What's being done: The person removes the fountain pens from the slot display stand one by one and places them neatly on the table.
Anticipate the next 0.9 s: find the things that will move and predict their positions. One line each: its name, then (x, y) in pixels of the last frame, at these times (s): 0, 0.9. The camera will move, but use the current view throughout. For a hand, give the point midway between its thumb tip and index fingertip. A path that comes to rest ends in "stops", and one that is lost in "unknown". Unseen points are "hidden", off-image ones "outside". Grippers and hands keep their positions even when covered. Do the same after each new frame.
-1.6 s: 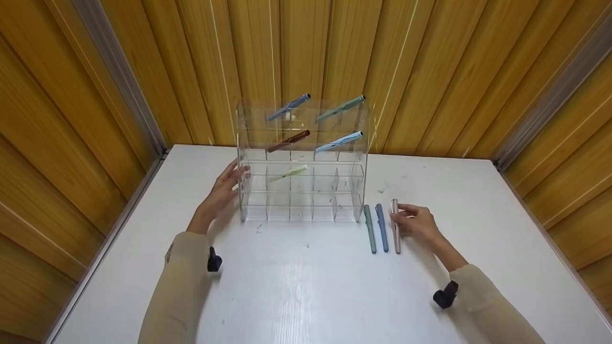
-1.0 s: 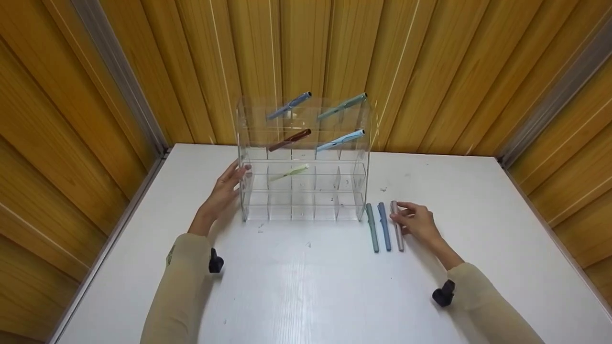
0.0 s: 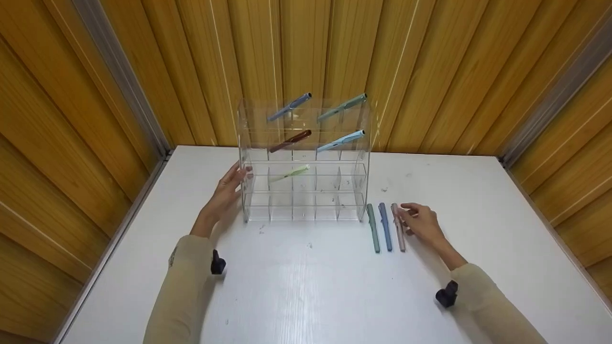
right hand: (404, 211) (384, 200)

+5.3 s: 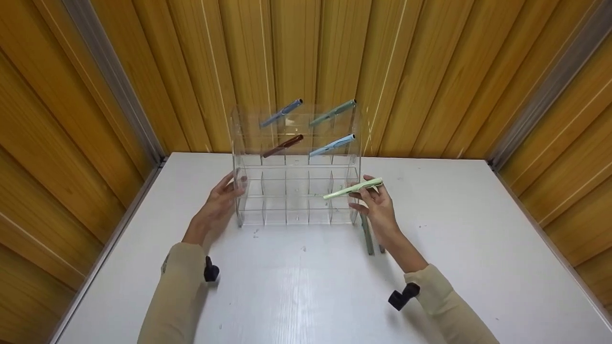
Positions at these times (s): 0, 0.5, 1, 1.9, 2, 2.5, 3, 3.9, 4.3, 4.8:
pale lime-green fountain pen: (354, 188) (375, 190) (396, 199) (405, 210) (405, 210) (406, 214) (408, 217) (404, 228) stops
right hand: (368, 185) (388, 186) (409, 189) (418, 199) (417, 199) (417, 204) (417, 206) (408, 219) stops

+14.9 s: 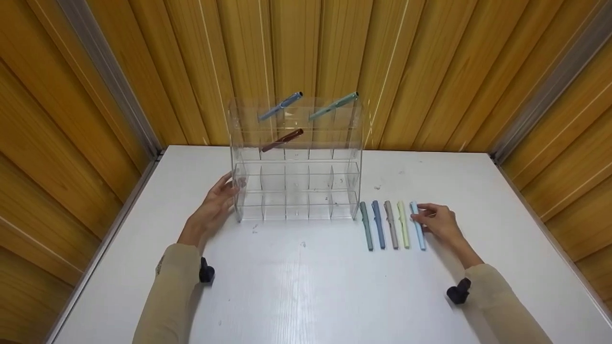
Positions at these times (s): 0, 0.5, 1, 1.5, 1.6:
left hand: (243, 183) (243, 183) (242, 183) (242, 169) (242, 168)
right hand: (420, 214) (420, 214) (422, 213) (422, 203) (419, 199)

